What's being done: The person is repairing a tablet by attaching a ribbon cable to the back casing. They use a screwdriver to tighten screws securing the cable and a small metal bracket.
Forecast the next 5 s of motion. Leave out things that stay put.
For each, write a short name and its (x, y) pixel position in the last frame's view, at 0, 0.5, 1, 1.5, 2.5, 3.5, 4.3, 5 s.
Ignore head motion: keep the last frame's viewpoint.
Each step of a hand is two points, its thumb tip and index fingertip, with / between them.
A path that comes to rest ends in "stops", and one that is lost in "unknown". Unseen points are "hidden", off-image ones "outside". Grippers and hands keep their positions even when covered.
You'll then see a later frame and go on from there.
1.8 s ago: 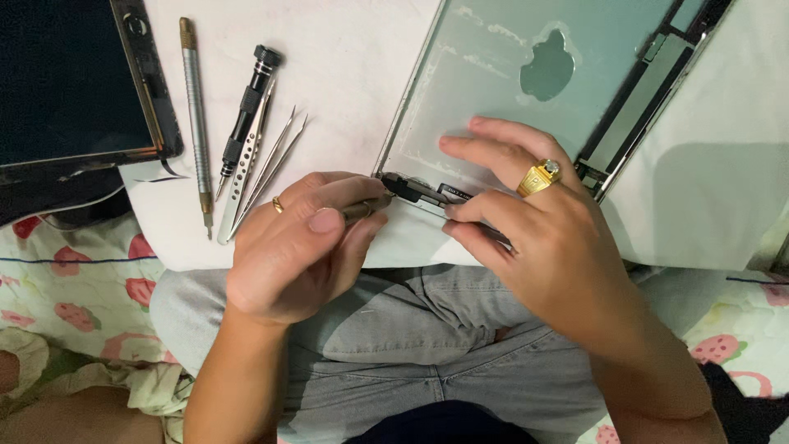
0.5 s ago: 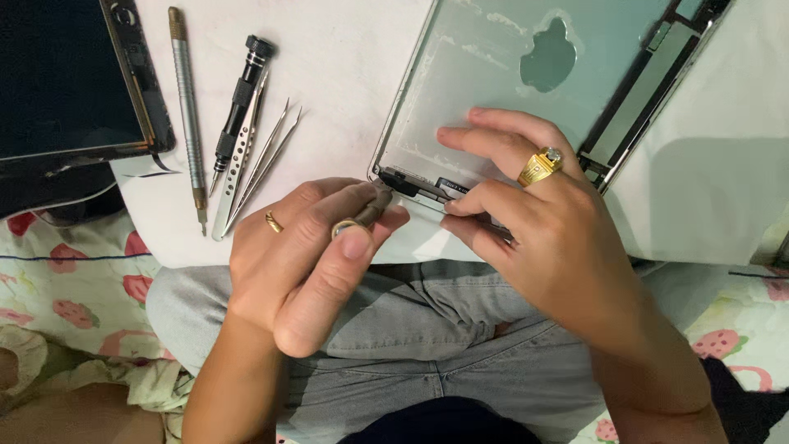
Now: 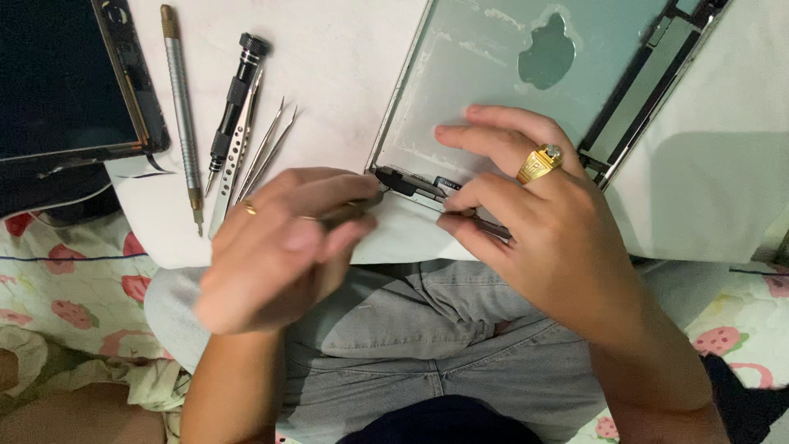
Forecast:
brass precision screwdriver: (343, 213) (321, 159) (330, 165) (334, 165) (331, 172) (333, 178) (316, 192) (348, 204)
left hand: (366, 224)/(317, 214) (346, 180)/(252, 143) (342, 182)/(250, 135) (345, 185)/(254, 137) (342, 189)/(248, 144) (347, 198)/(256, 161) (335, 205)/(246, 185) (363, 217)/(318, 209)
right hand: (434, 203)/(467, 212) (417, 195)/(434, 184) (407, 199)/(429, 196) (408, 194)/(435, 204) (410, 197)/(435, 209) (410, 197)/(439, 209) (403, 202)/(424, 184) (406, 196)/(425, 186)

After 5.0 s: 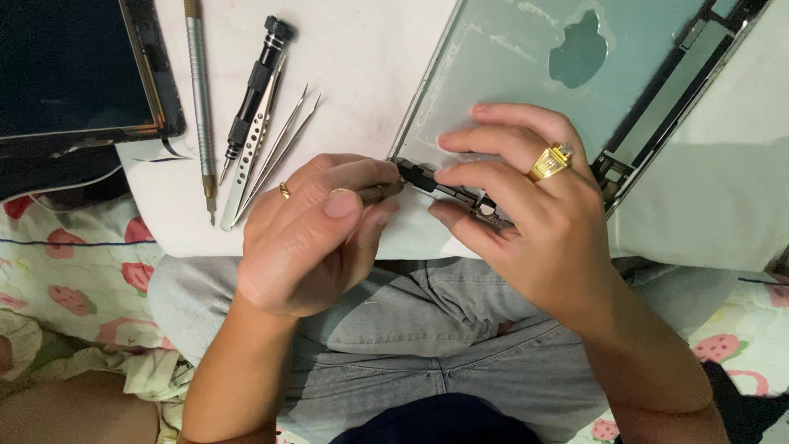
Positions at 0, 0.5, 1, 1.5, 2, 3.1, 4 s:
brass precision screwdriver: (374, 195) (397, 220) (400, 210) (404, 216) (404, 211) outside (372, 96)
left hand: (384, 209)/(346, 198) (397, 236)/(403, 215) (389, 231)/(409, 211) (419, 240)/(413, 210) (404, 217)/(419, 227) outside (369, 92)/(270, 26)
right hand: (426, 189)/(446, 180) (425, 195)/(448, 179) (423, 191)/(449, 179) (429, 195)/(450, 179) (428, 187)/(436, 178) (435, 188)/(415, 184) (468, 172)/(493, 151)

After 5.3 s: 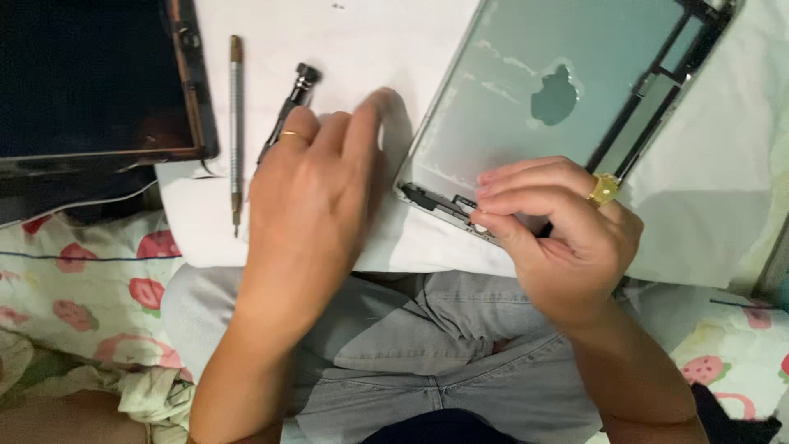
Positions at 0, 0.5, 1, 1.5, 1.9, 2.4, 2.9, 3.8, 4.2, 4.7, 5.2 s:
straight perforated steel tweezers: hidden (294, 133) (283, 159) (279, 165) (445, 237) (446, 227) (400, 222) (398, 204) (401, 206) stops
curved perforated steel tweezers: hidden (308, 155) (325, 172) stops
left hand: (363, 144)/(374, 96) (294, 160)/(268, 176) (282, 185)/(255, 181) (278, 180)/(267, 181) (416, 208)/(432, 208) (416, 193)/(435, 208) (417, 190)/(432, 209) (437, 205)/(444, 211) (438, 205)/(444, 215) (433, 207)/(438, 222) (429, 213)/(433, 228)
right hand: (465, 195)/(487, 201) (468, 198)/(486, 196) (471, 225)/(490, 216) (475, 230)/(496, 223) (490, 216)/(508, 215) (489, 219)/(502, 215) (484, 223)/(503, 218) (481, 231)/(504, 225) (484, 232)/(505, 228) (481, 235)/(502, 231) (484, 243)/(503, 240)

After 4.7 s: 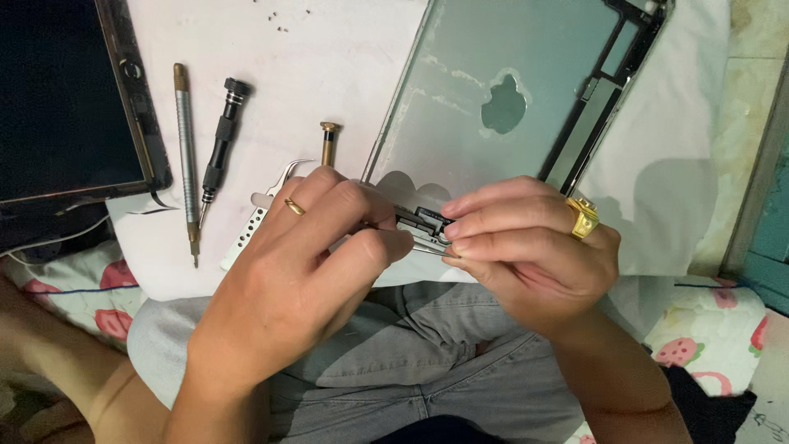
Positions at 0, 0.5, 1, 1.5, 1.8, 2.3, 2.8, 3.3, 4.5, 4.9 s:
straight perforated steel tweezers: (357, 227) (361, 229) (355, 231) (352, 230) (351, 229) (298, 210) hidden hidden hidden (231, 178)
left hand: (388, 225)/(393, 240) (383, 232)/(388, 247) (388, 231)/(383, 246) (388, 225)/(386, 241) (383, 225)/(386, 238) (327, 204)/(294, 202) (343, 236)/(351, 246) (318, 207)/(323, 214) (272, 139)/(255, 130) (330, 175)/(305, 174)
right hand: (439, 248)/(459, 243) (443, 256)/(460, 252) (442, 255)/(454, 250) (434, 254)/(447, 251) (433, 248)/(447, 246) (457, 226)/(470, 232) (446, 226)/(458, 236) (445, 225)/(458, 235) (439, 214)/(456, 226) (437, 223)/(456, 228)

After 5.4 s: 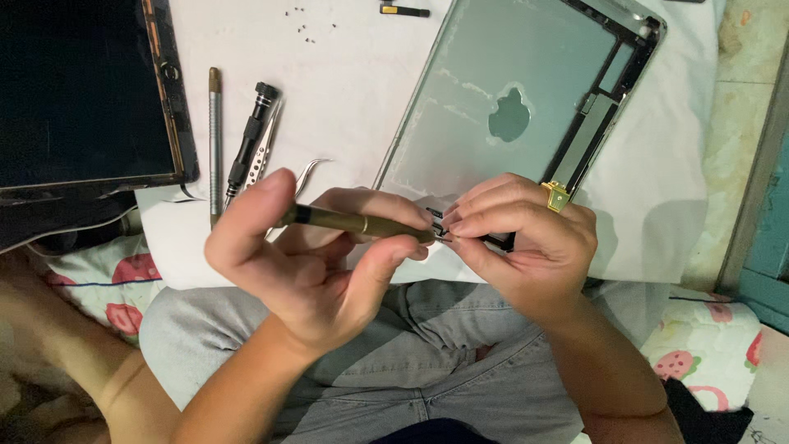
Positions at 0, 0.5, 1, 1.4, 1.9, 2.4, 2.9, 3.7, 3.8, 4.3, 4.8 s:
brass precision screwdriver: (364, 224) (377, 219) (395, 241) (411, 241) hidden hidden hidden (377, 190) stops
left hand: (403, 239)/(288, 200) (415, 236)/(316, 191) (430, 257)/(396, 222) (425, 258)/(385, 252) (390, 232)/(387, 226) (388, 227)/(392, 215) (391, 226)/(389, 213) (375, 202)/(327, 150) (374, 202)/(325, 149) (375, 207)/(327, 153) (373, 209)/(324, 157)
right hand: (440, 230)/(457, 230) (437, 232)/(456, 230) (436, 223)/(456, 227) (430, 219)/(448, 215) (411, 228)/(422, 201) (409, 225)/(421, 201) (410, 223)/(421, 202) (412, 227)/(434, 223) (415, 223)/(435, 223) (417, 217)/(434, 219) (411, 224)/(434, 217)

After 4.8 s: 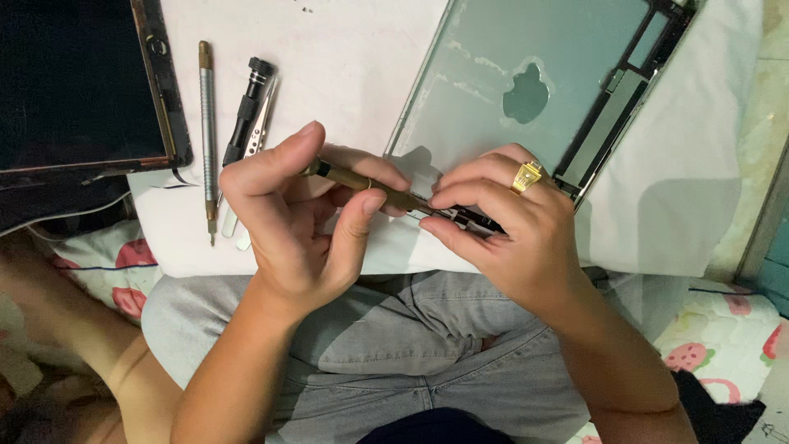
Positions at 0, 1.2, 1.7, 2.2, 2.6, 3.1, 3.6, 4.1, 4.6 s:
brass precision screwdriver: (369, 186) (384, 197) (385, 223) (392, 238) (391, 226) (401, 237) (399, 234) (279, 122) (259, 40)
left hand: (373, 198)/(317, 141) (381, 218)/(369, 189) (407, 224)/(391, 222) (414, 246)/(421, 243) (414, 238)/(418, 236) (414, 247)/(443, 250) (422, 247)/(437, 248) (311, 128)/(265, 89) (252, 48)/(246, 41)
right hand: (415, 213)/(439, 205) (418, 215)/(431, 191) (418, 215)/(432, 190) (417, 213)/(432, 187) (419, 211)/(434, 187) (420, 210)/(433, 188) (425, 209)/(415, 196) stops

